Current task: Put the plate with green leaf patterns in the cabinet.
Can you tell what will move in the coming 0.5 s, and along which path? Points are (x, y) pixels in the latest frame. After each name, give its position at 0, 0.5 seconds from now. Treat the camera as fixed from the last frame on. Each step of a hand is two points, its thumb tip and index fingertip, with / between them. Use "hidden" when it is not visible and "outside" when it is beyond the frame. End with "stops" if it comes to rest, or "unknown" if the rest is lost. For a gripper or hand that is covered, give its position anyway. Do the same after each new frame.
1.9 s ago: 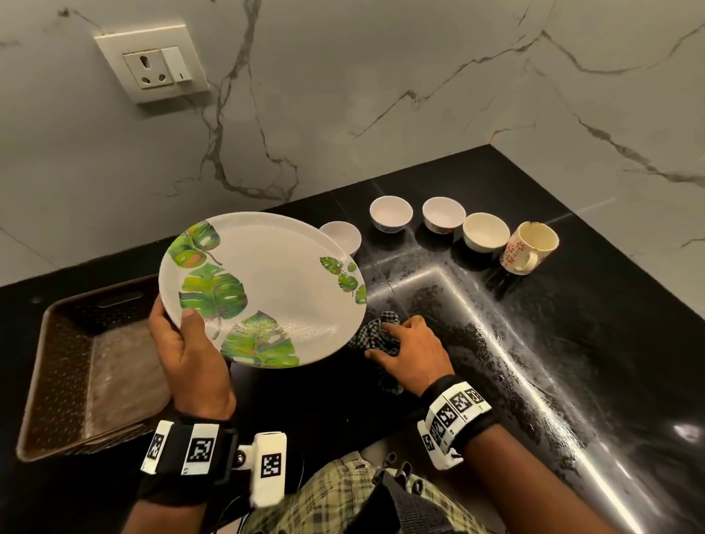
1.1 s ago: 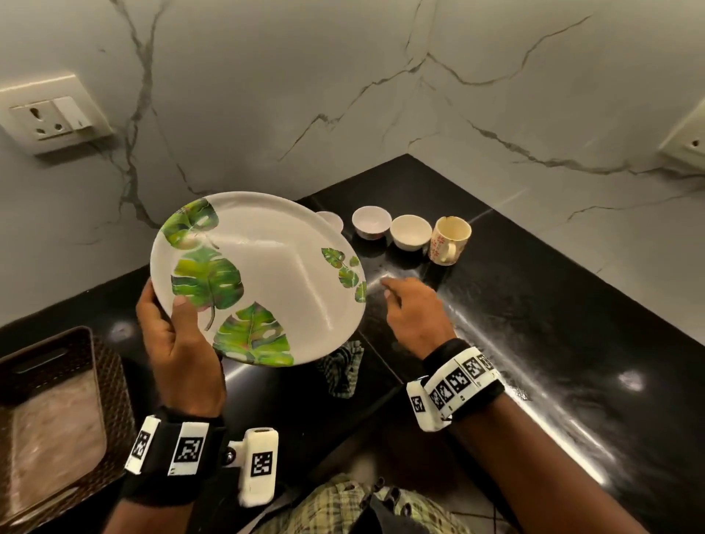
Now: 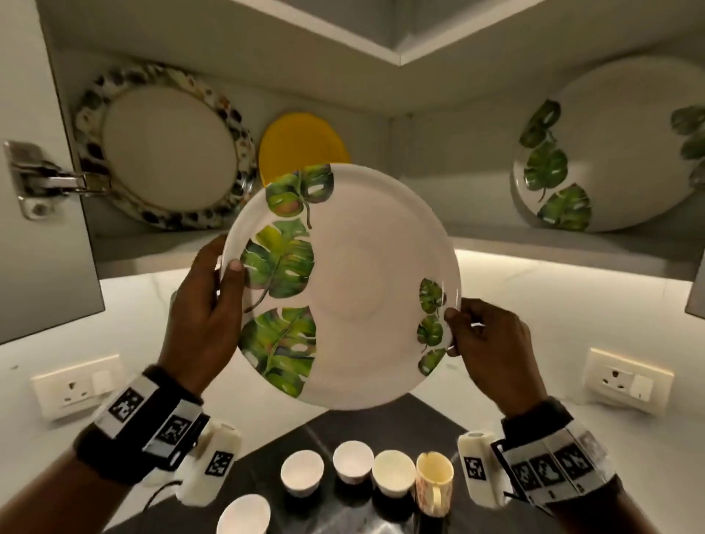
white plate with green leaf patterns: (342, 286) (380, 177)
left hand: (236, 260)/(243, 239) (294, 165)/(294, 158)
right hand: (453, 308)/(442, 314) (474, 182)/(473, 196)

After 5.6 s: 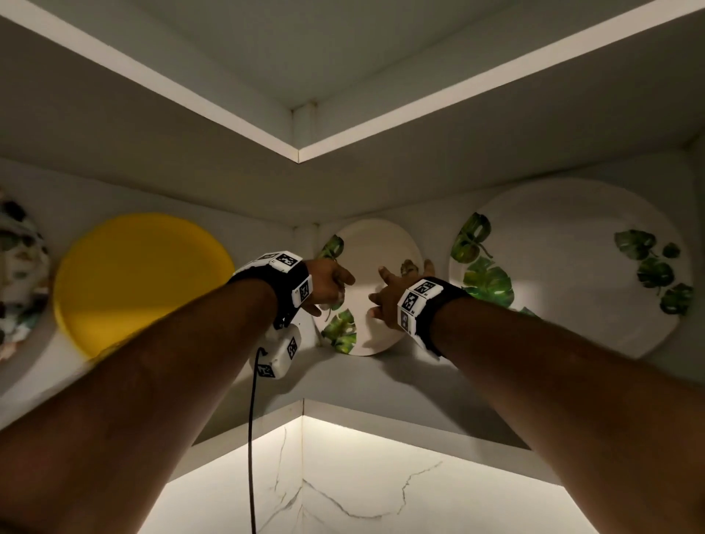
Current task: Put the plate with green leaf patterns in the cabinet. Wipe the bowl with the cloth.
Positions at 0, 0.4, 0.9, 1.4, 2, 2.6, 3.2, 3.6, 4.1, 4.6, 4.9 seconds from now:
left hand: (336, 297)/(349, 283) (336, 314)/(343, 299) (315, 397)/(306, 370) outside unknown
right hand: (375, 316)/(372, 293) (374, 337)/(355, 312) (306, 371)/(326, 364) outside unknown

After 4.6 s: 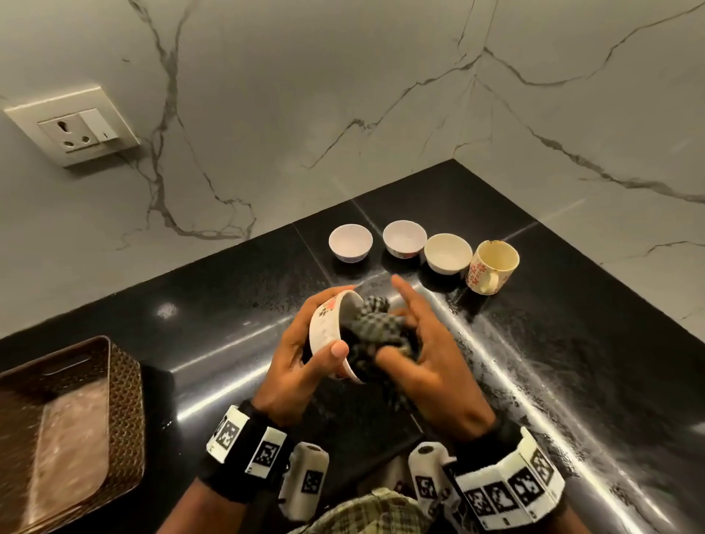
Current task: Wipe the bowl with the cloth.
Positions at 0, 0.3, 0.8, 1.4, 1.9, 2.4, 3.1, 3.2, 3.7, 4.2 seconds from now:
checkered cloth: (378, 333) (387, 333) (413, 347) (398, 344) (373, 371) (411, 363) (461, 408) (472, 390) (447, 334) (442, 334)
white bowl with pink flowers: (336, 334) (338, 334) (373, 341) (351, 347) (353, 372) (375, 357) (397, 371) (378, 375) (371, 337) (413, 334)
left hand: (348, 339)/(344, 295) (344, 331)/(346, 291) (389, 375)/(371, 298) (367, 357)/(353, 295) (359, 355)/(371, 312) (397, 360)/(393, 299) (413, 428)/(405, 314) (403, 422)/(386, 303) (353, 292)/(373, 315) (386, 341)/(400, 351)
right hand: (377, 347)/(386, 284) (412, 346)/(387, 320) (398, 351)/(390, 321) (379, 364)/(393, 325) (378, 369)/(367, 352) (386, 377)/(382, 343) (473, 372)/(428, 359) (505, 331)/(476, 339) (450, 334)/(451, 298) (459, 293)/(422, 284)

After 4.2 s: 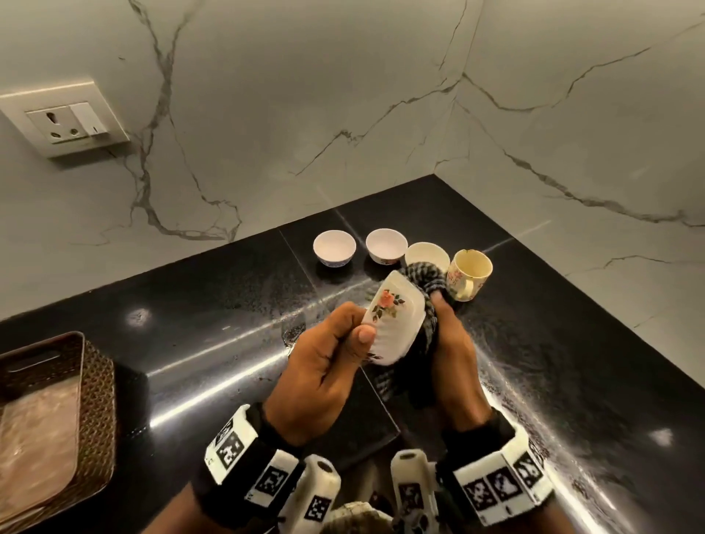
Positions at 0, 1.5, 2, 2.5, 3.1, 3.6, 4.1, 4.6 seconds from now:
checkered cloth: (420, 325) (393, 336) (386, 352) (350, 344) (380, 375) (402, 348) (449, 353) (390, 308)
white bowl with pink flowers: (393, 318) (348, 356) (352, 365) (338, 341) (360, 319) (369, 325) (356, 335) (325, 325)
left hand: (368, 330)/(381, 340) (368, 334)/(372, 311) (370, 329)/(383, 315) (339, 289)/(364, 297) (378, 296)/(393, 274) (389, 303)/(404, 279) (332, 291)/(365, 276) (328, 271)/(357, 300)
right hand: (436, 289)/(402, 281) (368, 348)/(371, 346) (358, 370)/(363, 339) (364, 368)/(356, 363) (368, 317)/(351, 311) (365, 327)/(371, 312) (444, 302)/(412, 299) (432, 285)/(397, 275)

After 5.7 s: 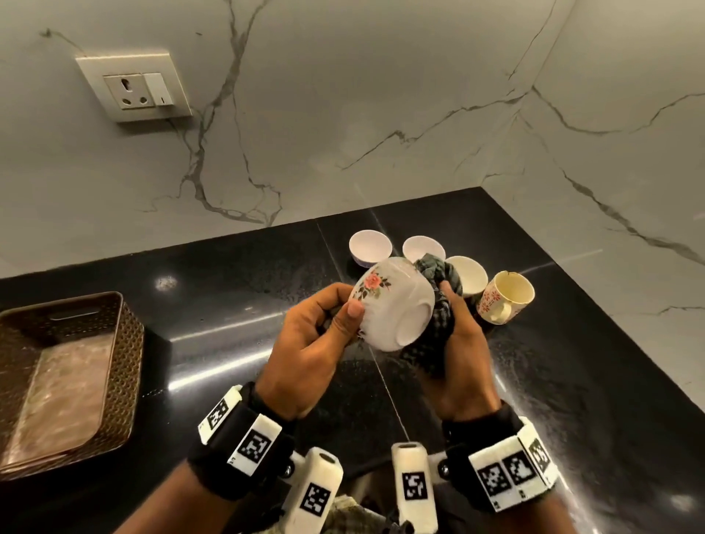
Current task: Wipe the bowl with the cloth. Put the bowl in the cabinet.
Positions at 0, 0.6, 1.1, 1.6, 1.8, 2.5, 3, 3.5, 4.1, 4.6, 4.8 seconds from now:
checkered cloth: (436, 312) (421, 266) (358, 338) (342, 372) (341, 371) (332, 388) stops
white bowl with pink flowers: (392, 304) (388, 313) (315, 307) (269, 363) (280, 376) (358, 240) outside outside outside outside outside
left hand: (355, 302)/(372, 298) (369, 318)/(382, 317) (307, 320)/(298, 329) (263, 381)/(262, 377) (276, 392)/(278, 382) (322, 253)/(333, 244) outside outside outside outside (289, 16)/outside
right hand: (445, 282)/(416, 270) (429, 268)/(412, 255) (373, 315)/(362, 320) (344, 384)/(346, 363) (339, 385)/(347, 362) (328, 292)/(396, 192) outside outside outside outside outside

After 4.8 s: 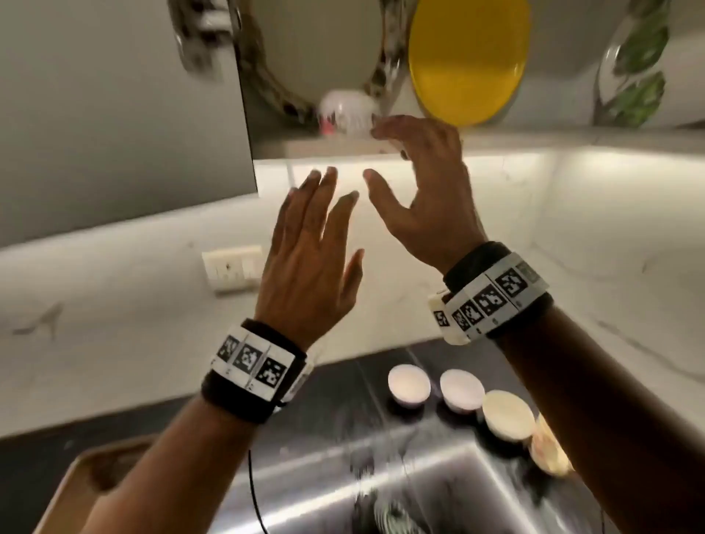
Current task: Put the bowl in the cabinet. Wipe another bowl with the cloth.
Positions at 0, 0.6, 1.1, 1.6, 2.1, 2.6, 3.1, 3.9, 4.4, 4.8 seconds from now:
checkered cloth: (394, 517) outside outside outside outside outside (442, 503) (460, 513) (496, 513) (591, 501)
white bowl with blue pattern: (409, 385) (409, 385) (409, 381) (409, 396) (385, 487) (396, 500) (440, 510) (459, 481) (472, 472) (486, 483)
left hand: (357, 247)/(345, 195) (389, 476)/(389, 449) (410, 435)/(411, 410) (407, 435)/(404, 416) outside/(378, 525) outside/(388, 475) (443, 484)/(449, 471) (439, 430)/(478, 444) (469, 431)/(492, 430) (484, 461)/(485, 472)
right hand: (374, 172)/(382, 137) outside/(400, 528) outside/(433, 533) outside/(433, 530) outside outside/(485, 524) outside/(434, 494) outside/(448, 482) (454, 519)/(463, 490) (547, 496)/(566, 475)

